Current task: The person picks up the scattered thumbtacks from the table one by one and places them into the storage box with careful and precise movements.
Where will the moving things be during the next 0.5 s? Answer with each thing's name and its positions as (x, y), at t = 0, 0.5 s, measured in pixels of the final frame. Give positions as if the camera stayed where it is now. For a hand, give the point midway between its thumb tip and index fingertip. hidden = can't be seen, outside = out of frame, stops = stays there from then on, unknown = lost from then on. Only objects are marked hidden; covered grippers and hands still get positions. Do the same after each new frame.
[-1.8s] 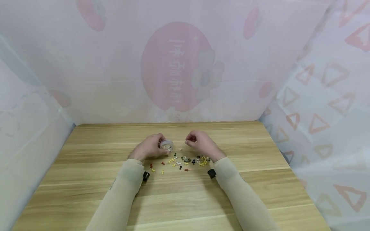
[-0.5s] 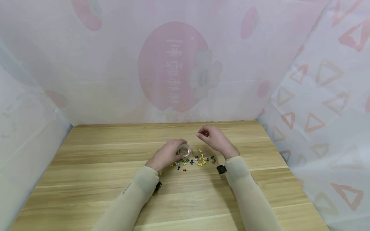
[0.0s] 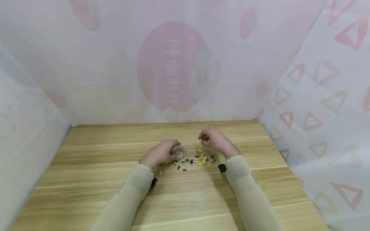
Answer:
right hand: (195, 141) (202, 150)

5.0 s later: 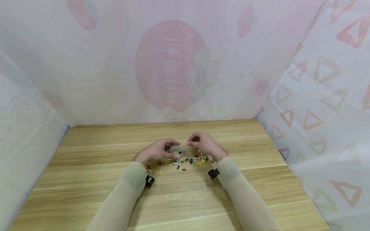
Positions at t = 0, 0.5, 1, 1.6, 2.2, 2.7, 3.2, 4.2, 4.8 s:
yellow thumbtack: (199, 150) (199, 150) (198, 150) (198, 150) (192, 146) (182, 147) (181, 147) hidden hidden
right hand: (183, 143) (191, 145) (193, 150) (194, 149) (187, 147) (178, 149) (177, 149) (197, 149) (196, 155)

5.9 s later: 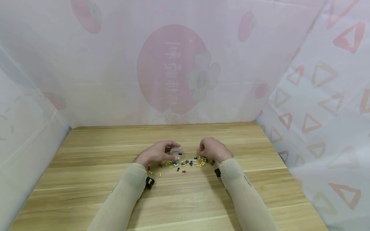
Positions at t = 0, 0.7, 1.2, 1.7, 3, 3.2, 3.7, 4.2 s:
pale yellow thumbtack: (200, 154) (189, 150) (184, 149) (184, 150) hidden hidden hidden hidden
right hand: (196, 154) (184, 150) (180, 151) (180, 151) (190, 152) (197, 153) (208, 160) (210, 162)

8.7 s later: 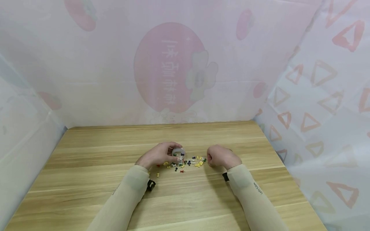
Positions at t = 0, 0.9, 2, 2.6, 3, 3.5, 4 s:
red thumbtack: (208, 162) (201, 157) (184, 153) (182, 154) hidden hidden hidden
right hand: (207, 163) (198, 157) (179, 154) (179, 154) (188, 153) (202, 158) (201, 161)

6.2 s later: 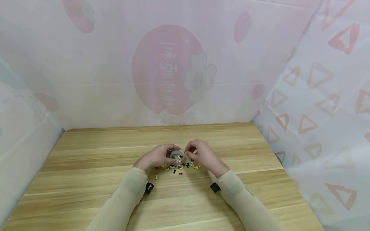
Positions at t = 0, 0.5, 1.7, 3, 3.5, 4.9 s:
yellow thumbtack: hidden hidden (199, 159) (200, 157) (195, 152) (182, 154)
right hand: (181, 154) (178, 155) (198, 159) (197, 158) (191, 153) (178, 156)

